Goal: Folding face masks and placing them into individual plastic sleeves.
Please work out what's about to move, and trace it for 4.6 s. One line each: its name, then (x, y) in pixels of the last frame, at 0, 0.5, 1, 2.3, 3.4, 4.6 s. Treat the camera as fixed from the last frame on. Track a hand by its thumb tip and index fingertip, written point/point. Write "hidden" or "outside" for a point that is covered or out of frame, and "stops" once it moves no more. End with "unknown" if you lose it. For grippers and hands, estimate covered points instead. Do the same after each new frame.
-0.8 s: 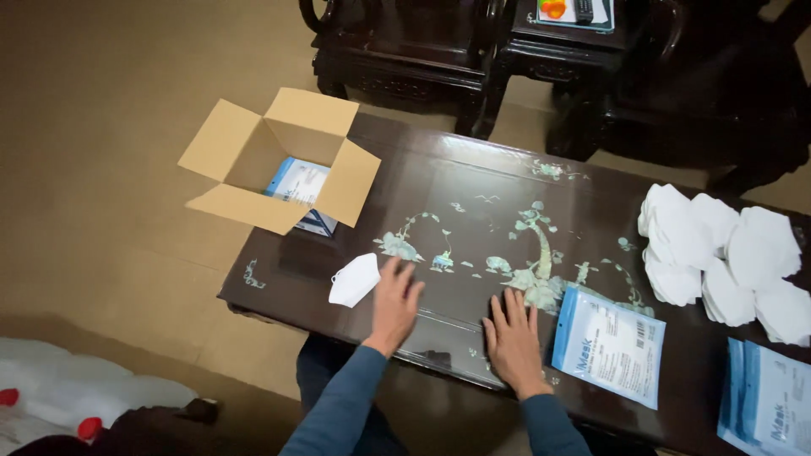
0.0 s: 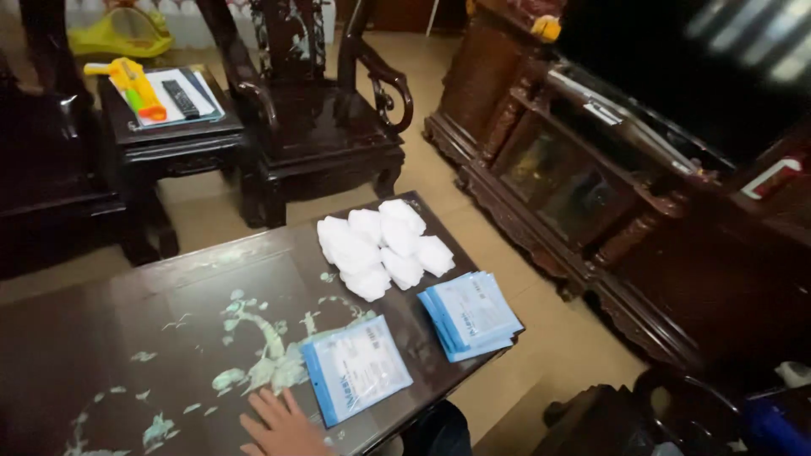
white folded face mask: outside (222, 423) (237, 403) (238, 440) (284, 424) (274, 418)
blue and white plastic mask sleeve: (356, 369) (356, 369) (356, 369) (356, 369) (334, 381) (300, 406)
right hand: (245, 442)/(240, 415) (236, 431)/(238, 414) (249, 426)/(253, 426) (259, 414)/(264, 398) (316, 412)/(320, 409) (294, 436)/(301, 436)

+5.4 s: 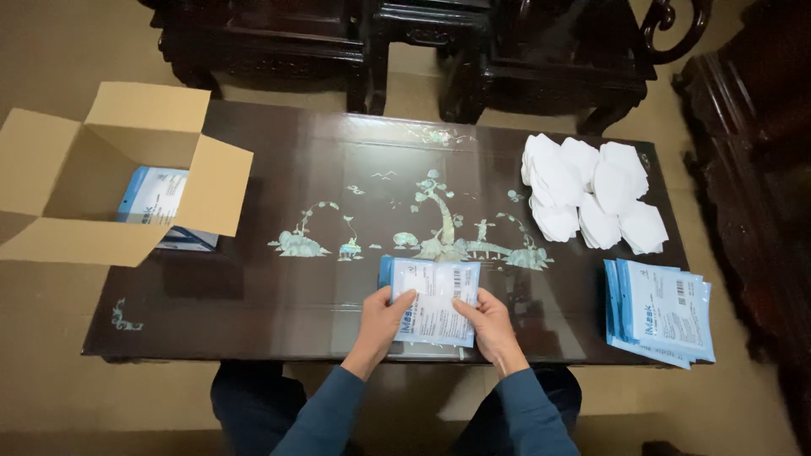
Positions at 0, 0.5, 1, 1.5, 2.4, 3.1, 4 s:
blue and white plastic mask sleeve: (431, 300) (417, 295) (403, 290) (435, 270) (402, 285) (397, 281) (396, 281)
left hand: (413, 299)/(407, 307) (401, 291)/(376, 271) (396, 290)/(369, 261) (395, 271)/(368, 237) (383, 276)/(388, 271) (400, 288)/(397, 263) (397, 287)/(394, 260)
right hand: (450, 302)/(454, 288) (428, 295)/(455, 275) (409, 302)/(411, 282) (437, 303)/(441, 286) (413, 332)/(428, 278) (403, 293)/(403, 271) (422, 291)/(429, 266)

